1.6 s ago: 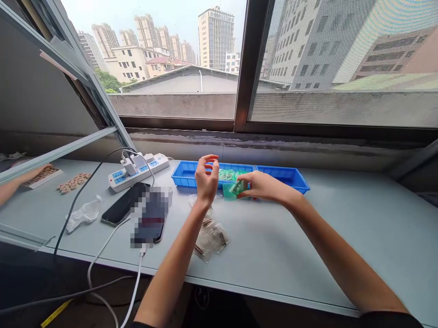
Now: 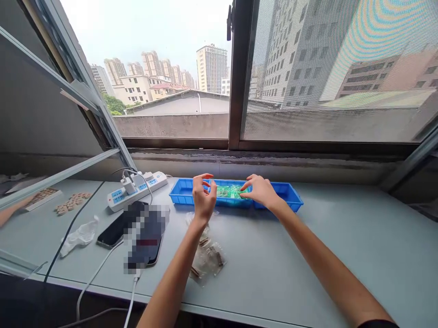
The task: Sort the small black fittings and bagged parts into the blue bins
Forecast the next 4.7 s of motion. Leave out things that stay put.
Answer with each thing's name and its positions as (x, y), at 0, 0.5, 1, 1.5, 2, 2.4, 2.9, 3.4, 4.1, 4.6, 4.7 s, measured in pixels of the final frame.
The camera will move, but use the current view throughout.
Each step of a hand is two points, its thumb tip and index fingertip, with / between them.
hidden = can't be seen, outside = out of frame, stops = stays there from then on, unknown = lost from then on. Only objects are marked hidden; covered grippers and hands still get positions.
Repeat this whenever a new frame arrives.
small clear bag of metal parts: hidden hidden (208, 206) (213, 176) (217, 172) (214, 173) (207, 185) (201, 194) hidden hidden hidden
small clear bag of metal parts: hidden (197, 273) (197, 273) (197, 273) (197, 273) (197, 273) (197, 273) (197, 273) (219, 213) (221, 201) (221, 195)
left hand: (213, 182)/(214, 178) (190, 175)/(189, 172) (201, 175)/(202, 180) (213, 176)/(213, 178) (217, 177)/(213, 184) (214, 175)/(215, 183) (199, 182)/(197, 187) (189, 174)/(193, 176) (202, 177)/(207, 178) (206, 175)/(211, 180) (210, 175)/(214, 184)
right hand: (241, 195)/(240, 192) (227, 202)/(228, 197) (212, 205)/(209, 205) (213, 181)/(214, 177) (225, 171)/(223, 179) (218, 176)/(218, 175) (213, 230)/(208, 217) (202, 256)/(191, 231) (216, 215)/(211, 212) (214, 195)/(216, 196) (215, 188)/(219, 189)

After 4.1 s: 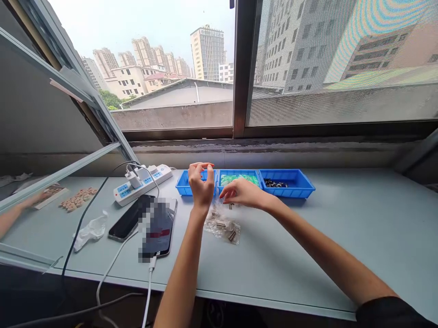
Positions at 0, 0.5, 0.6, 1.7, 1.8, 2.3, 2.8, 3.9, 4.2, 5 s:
small clear bag of metal parts: (228, 201) (231, 189) (232, 183) (213, 171) (205, 173) hidden hidden hidden hidden hidden
small clear bag of metal parts: hidden (245, 209) (245, 209) (245, 209) (245, 209) (242, 209) (247, 198) (206, 176) hidden hidden
left hand: (208, 166)/(213, 167) (213, 164)/(219, 169) (217, 163)/(222, 173) (204, 165)/(206, 172) (198, 168)/(200, 174) (203, 171)/(205, 171) (250, 190)/(246, 188) (200, 170)/(203, 178) (201, 174)/(201, 182) (198, 174)/(197, 173)
right hand: (225, 204)/(220, 201) (223, 183)/(225, 185) (223, 177)/(227, 177) (239, 198)/(235, 181) (254, 221)/(250, 209) (245, 216)/(255, 213) (245, 199)/(253, 201) (240, 203)/(235, 198) (231, 231)/(227, 210) (233, 220)/(228, 218)

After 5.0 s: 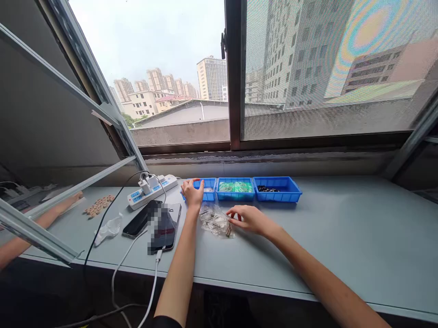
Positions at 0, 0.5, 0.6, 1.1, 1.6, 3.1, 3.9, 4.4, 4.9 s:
small clear bag of metal parts: (227, 220) (237, 187) (238, 186) (240, 186) (201, 186) hidden hidden hidden hidden
small clear bag of metal parts: hidden hidden hidden hidden hidden hidden hidden (235, 212) (242, 195)
left hand: (201, 181)/(200, 180) (237, 186)/(235, 190) (237, 186)/(236, 188) (239, 188)/(238, 190) (202, 182)/(205, 188) (211, 185)/(212, 186) (219, 181)/(220, 188) (218, 181)/(222, 187) (208, 176)/(215, 183)
right hand: (230, 221)/(226, 219) (242, 188)/(240, 187) (241, 189)/(241, 188) (246, 187)/(246, 184) (239, 200)/(234, 194) (227, 232)/(221, 214) (231, 223)/(221, 210) (235, 208)/(226, 203) (242, 194)/(239, 187)

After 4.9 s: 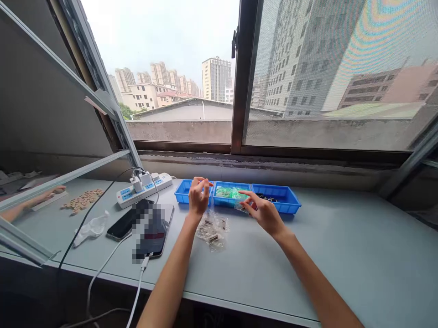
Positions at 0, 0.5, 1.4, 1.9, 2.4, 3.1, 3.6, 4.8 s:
small clear bag of metal parts: (240, 204) (240, 210) (235, 200) (239, 197) (238, 202) (239, 199) (240, 199) (239, 192)
left hand: (206, 180)/(213, 188) (214, 185)/(213, 191) (232, 196)/(232, 198) (238, 198)/(231, 190) (230, 198)/(232, 203) (232, 196)/(231, 195) (239, 198)/(236, 196) (239, 196)/(233, 193)
right hand: (241, 203)/(238, 194) (239, 210)/(239, 196) (241, 199)/(239, 203) (242, 197)/(244, 196) (240, 202)/(240, 205) (244, 198)/(241, 198) (241, 197)/(241, 196) (246, 195)/(244, 193)

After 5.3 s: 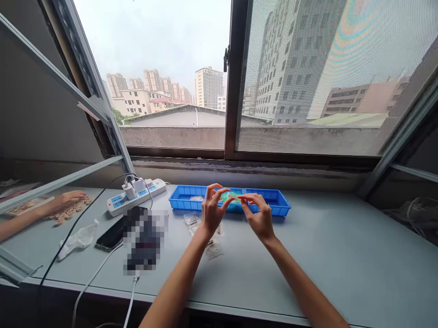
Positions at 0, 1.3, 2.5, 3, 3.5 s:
small clear bag of metal parts: hidden (221, 226) (230, 206) (234, 208) (239, 203)
left hand: (233, 197)/(228, 191) (196, 187)/(193, 184) (225, 199)/(225, 202) (232, 204)/(229, 192) (236, 207)/(235, 205)
right hand: (241, 199)/(236, 199) (220, 230)/(216, 218) (231, 211)/(229, 207) (230, 211)/(231, 207) (244, 203)/(238, 207)

